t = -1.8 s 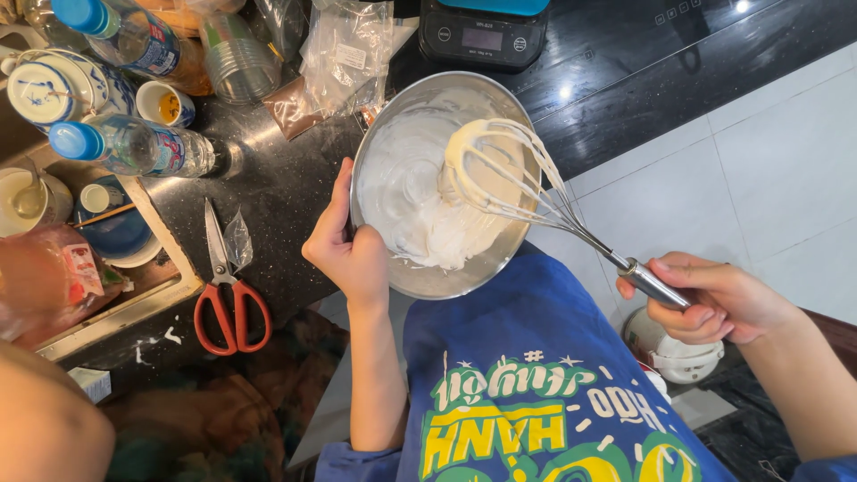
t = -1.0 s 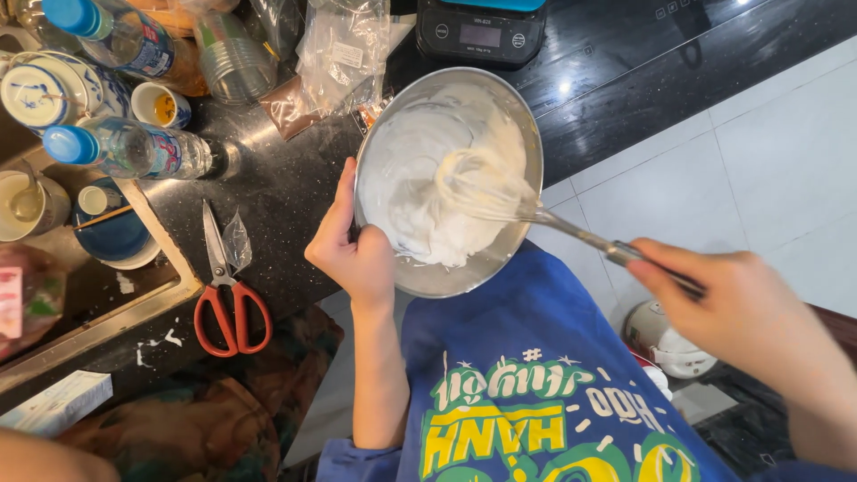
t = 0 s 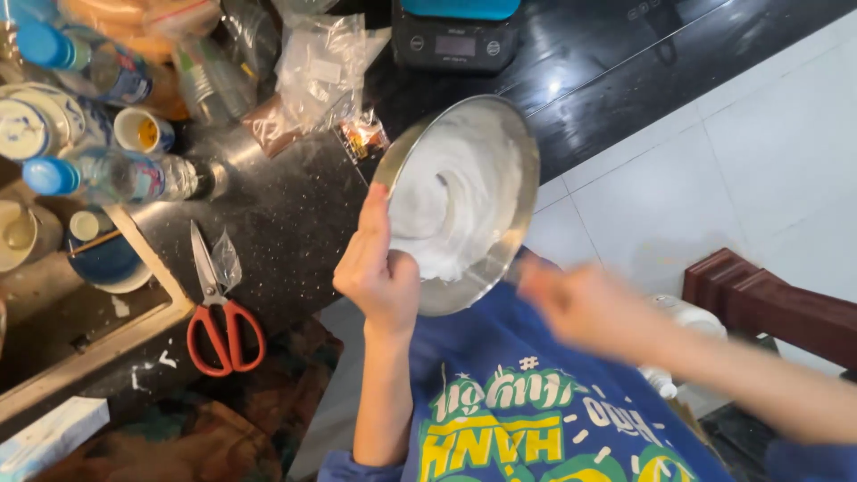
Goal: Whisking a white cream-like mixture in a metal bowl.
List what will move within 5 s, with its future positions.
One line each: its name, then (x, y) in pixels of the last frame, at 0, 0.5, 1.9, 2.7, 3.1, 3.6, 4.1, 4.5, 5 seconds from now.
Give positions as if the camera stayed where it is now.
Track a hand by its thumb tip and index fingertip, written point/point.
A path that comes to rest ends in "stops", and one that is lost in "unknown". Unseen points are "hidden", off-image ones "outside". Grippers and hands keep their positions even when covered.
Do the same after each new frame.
metal mixing bowl: (455, 205) (462, 208) (469, 201) (563, 182) (571, 194) (469, 206) (314, 257) stops
metal balloon whisk: (493, 257) (528, 194) (508, 261) (616, 214) (622, 225) (563, 222) (421, 238) (413, 243) (416, 247)
left hand: (384, 248)/(380, 186) (382, 251)/(377, 186) (395, 240)/(390, 182) (526, 240)/(532, 190) (518, 239)/(526, 188) (389, 270)/(361, 215) (271, 333)/(208, 307) (277, 328)/(220, 291) (269, 320)/(226, 275)
right hand: (542, 284)/(535, 259) (571, 242)/(570, 229) (580, 277)/(566, 258) (684, 251)/(679, 230) (684, 258)/(678, 239) (625, 247)/(619, 224) (478, 249)/(469, 221) (468, 255)/(456, 228) (469, 255)/(461, 234)

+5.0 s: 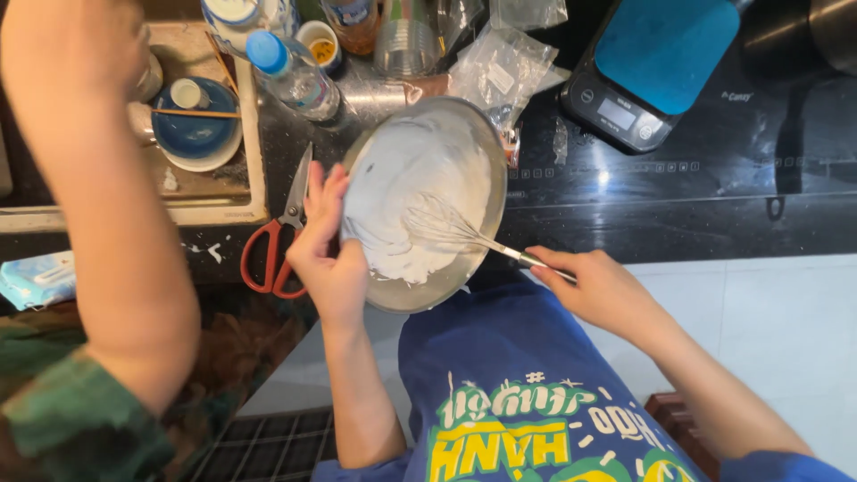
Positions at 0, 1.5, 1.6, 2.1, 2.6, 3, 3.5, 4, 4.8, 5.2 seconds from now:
metal mixing bowl: (422, 204) (375, 172) (373, 168) (380, 183) (384, 180) (377, 178) (385, 188) (390, 194) (387, 187) (397, 210)
metal balloon whisk: (487, 242) (453, 189) (410, 248) (458, 201) (440, 207) (426, 223) (427, 259) (485, 199) (432, 245) (444, 237)
left hand: (349, 238)/(344, 177) (304, 210)/(311, 143) (301, 209)/(305, 138) (295, 213)/(299, 144) (304, 216)/(310, 148) (302, 218)/(309, 150) (300, 220)/(304, 150) (304, 225)/(308, 154) (305, 220)/(317, 151) (313, 225)/(329, 158)
right hand: (537, 272)/(531, 251) (488, 241)/(485, 224) (454, 283)/(450, 261) (510, 252)/(506, 240) (483, 262)/(482, 248) (464, 277)/(460, 271) (474, 296)/(466, 279) (532, 251)/(525, 238) (474, 280)/(467, 264) (509, 259)/(472, 232)

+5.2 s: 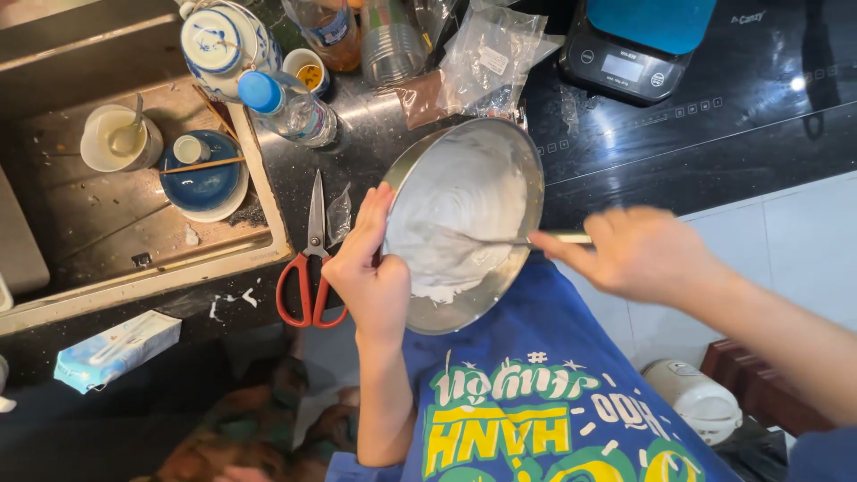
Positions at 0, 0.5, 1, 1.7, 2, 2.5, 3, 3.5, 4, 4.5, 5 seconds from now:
metal mixing bowl: (461, 225) (442, 215) (442, 218) (443, 203) (443, 201) (441, 204) (438, 206) (442, 211) (449, 211) (450, 214) (433, 215)
metal balloon whisk: (506, 241) (487, 289) (552, 251) (563, 235) (547, 225) (528, 226) (528, 213) (511, 228) (513, 228) (528, 231) (505, 243)
left hand: (381, 255)/(387, 188) (368, 264)/(354, 199) (370, 267)/(347, 209) (373, 255)/(352, 196) (374, 255)/(351, 194) (373, 259)/(349, 198) (372, 262)/(344, 202) (376, 261)/(354, 203) (381, 266)/(351, 207) (384, 270)/(354, 213) (368, 265)/(341, 208)
right hand: (578, 251)/(535, 232) (550, 295)/(542, 319) (648, 278)/(612, 296) (630, 268)/(625, 303) (608, 264)/(577, 297) (580, 275)/(566, 282) (571, 258)/(577, 246) (556, 271)/(563, 244) (565, 254)/(553, 261) (585, 253)/(572, 260) (551, 287)/(551, 274)

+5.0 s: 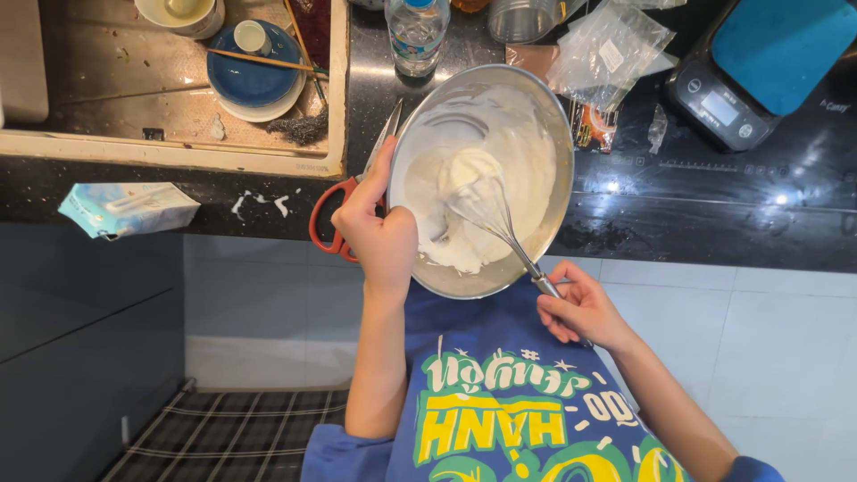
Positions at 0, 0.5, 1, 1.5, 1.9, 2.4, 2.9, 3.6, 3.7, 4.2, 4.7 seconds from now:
metal mixing bowl: (479, 182) (454, 173) (449, 174) (454, 180) (453, 180) (456, 182) (458, 181) (452, 181) (453, 182) (468, 194) (474, 202)
metal balloon whisk: (514, 242) (485, 248) (493, 243) (500, 247) (497, 243) (497, 243) (516, 241) (567, 249) (541, 244) (534, 206) (520, 240)
left hand: (390, 210)/(388, 138) (363, 203)/(358, 129) (361, 203)/(354, 128) (365, 205)/(357, 135) (365, 203)/(353, 137) (364, 206)/(354, 138) (365, 206)/(356, 136) (358, 207)/(353, 135) (360, 207)/(355, 134) (373, 222)/(386, 155) (384, 228)/(394, 164)
right hand: (544, 299)/(548, 287) (522, 296)/(520, 277) (524, 295)/(511, 290) (526, 307)/(527, 297) (547, 284)/(516, 284) (533, 295)/(530, 292) (567, 293)/(541, 288) (627, 326)/(609, 304) (604, 316)/(591, 295) (568, 256)/(575, 238) (568, 276)/(573, 280)

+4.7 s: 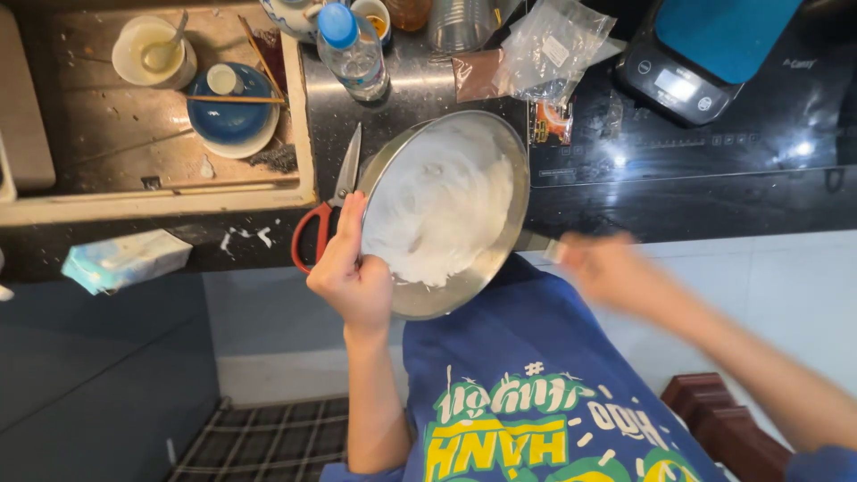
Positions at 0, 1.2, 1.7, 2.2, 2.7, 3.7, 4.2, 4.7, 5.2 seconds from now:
metal balloon whisk: (506, 237) (499, 249) (492, 249) (510, 247) (457, 283) (516, 200) (470, 265) (512, 194) (486, 260)
left hand: (360, 252)/(357, 192) (372, 262)/(356, 200) (360, 250)/(350, 190) (353, 247)/(353, 189) (351, 247)/(348, 184) (348, 253)/(339, 191) (364, 254)/(358, 192) (353, 252)/(334, 204) (351, 253)/(334, 196)
right hand: (558, 266)/(565, 270) (560, 270)/(570, 270) (554, 269)/(543, 255) (551, 269)/(555, 275) (507, 321)/(500, 309) (580, 238)/(580, 228) (520, 293)/(514, 279) (552, 246)/(555, 257) (533, 270)/(528, 265)

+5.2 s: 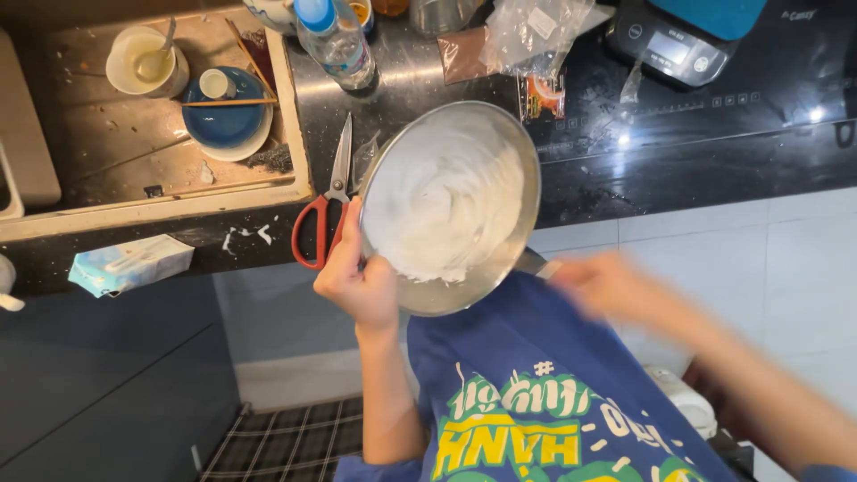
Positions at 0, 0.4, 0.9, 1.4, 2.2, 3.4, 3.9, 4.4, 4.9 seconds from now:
metal mixing bowl: (449, 208) (452, 193) (452, 199) (447, 192) (439, 186) stops
metal balloon whisk: (506, 252) (508, 225) (516, 237) (519, 220) (559, 255) (567, 261) stops
left hand: (372, 252)/(353, 197) (373, 253)/(356, 196) (363, 238)/(352, 175) (379, 248)/(362, 192) (362, 242)/(334, 188) (363, 235)/(337, 179) stops
right hand: (555, 260)/(549, 255) (540, 258)/(539, 265) (580, 270)/(559, 231) (579, 237)/(568, 241) (616, 296)/(607, 334) (623, 304)/(616, 343) stops

